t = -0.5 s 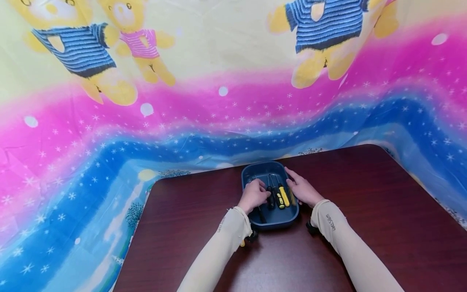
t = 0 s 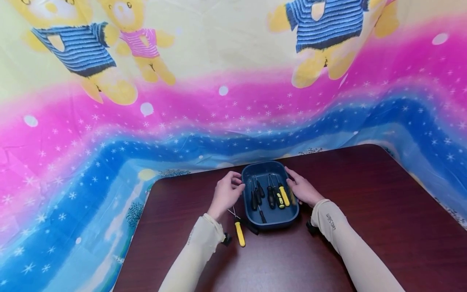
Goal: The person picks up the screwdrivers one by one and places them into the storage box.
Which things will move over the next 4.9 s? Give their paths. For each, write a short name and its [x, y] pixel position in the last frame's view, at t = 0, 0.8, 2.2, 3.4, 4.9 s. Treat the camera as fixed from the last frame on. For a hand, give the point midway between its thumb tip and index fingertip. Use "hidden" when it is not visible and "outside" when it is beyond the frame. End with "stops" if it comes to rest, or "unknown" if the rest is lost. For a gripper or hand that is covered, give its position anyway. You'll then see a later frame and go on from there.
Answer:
yellow-handled screwdriver: [239, 230] [239, 230] [226, 212] [234, 198] [263, 187]
left hand: [246, 181] [240, 228] [229, 213] [236, 198] [266, 186]

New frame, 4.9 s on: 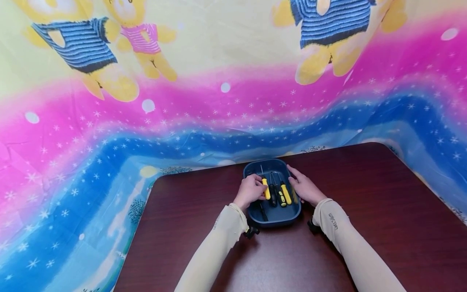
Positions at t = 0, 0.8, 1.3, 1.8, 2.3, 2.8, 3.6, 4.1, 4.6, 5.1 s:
slim black screwdriver: [246, 222] [246, 222] [246, 222] [246, 222] [246, 222] [243, 222] [241, 220] [237, 210] [236, 206] [240, 203]
left hand: [268, 184] [268, 185] [266, 183] [246, 179] [245, 209] [247, 219] [243, 215] [238, 204] [238, 200] [242, 198]

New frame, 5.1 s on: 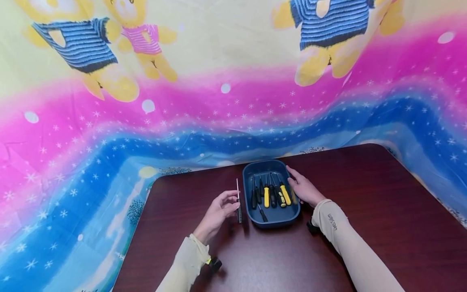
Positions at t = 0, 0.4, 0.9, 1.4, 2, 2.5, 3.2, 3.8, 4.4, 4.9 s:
slim black screwdriver: [239, 204] [240, 201] [245, 198] [249, 195] [254, 191] [257, 192] [261, 192] [262, 196] [263, 201] [263, 201]
left hand: [242, 198] [244, 196] [247, 193] [251, 190] [257, 186] [261, 187] [264, 186] [264, 188] [263, 187] [252, 185]

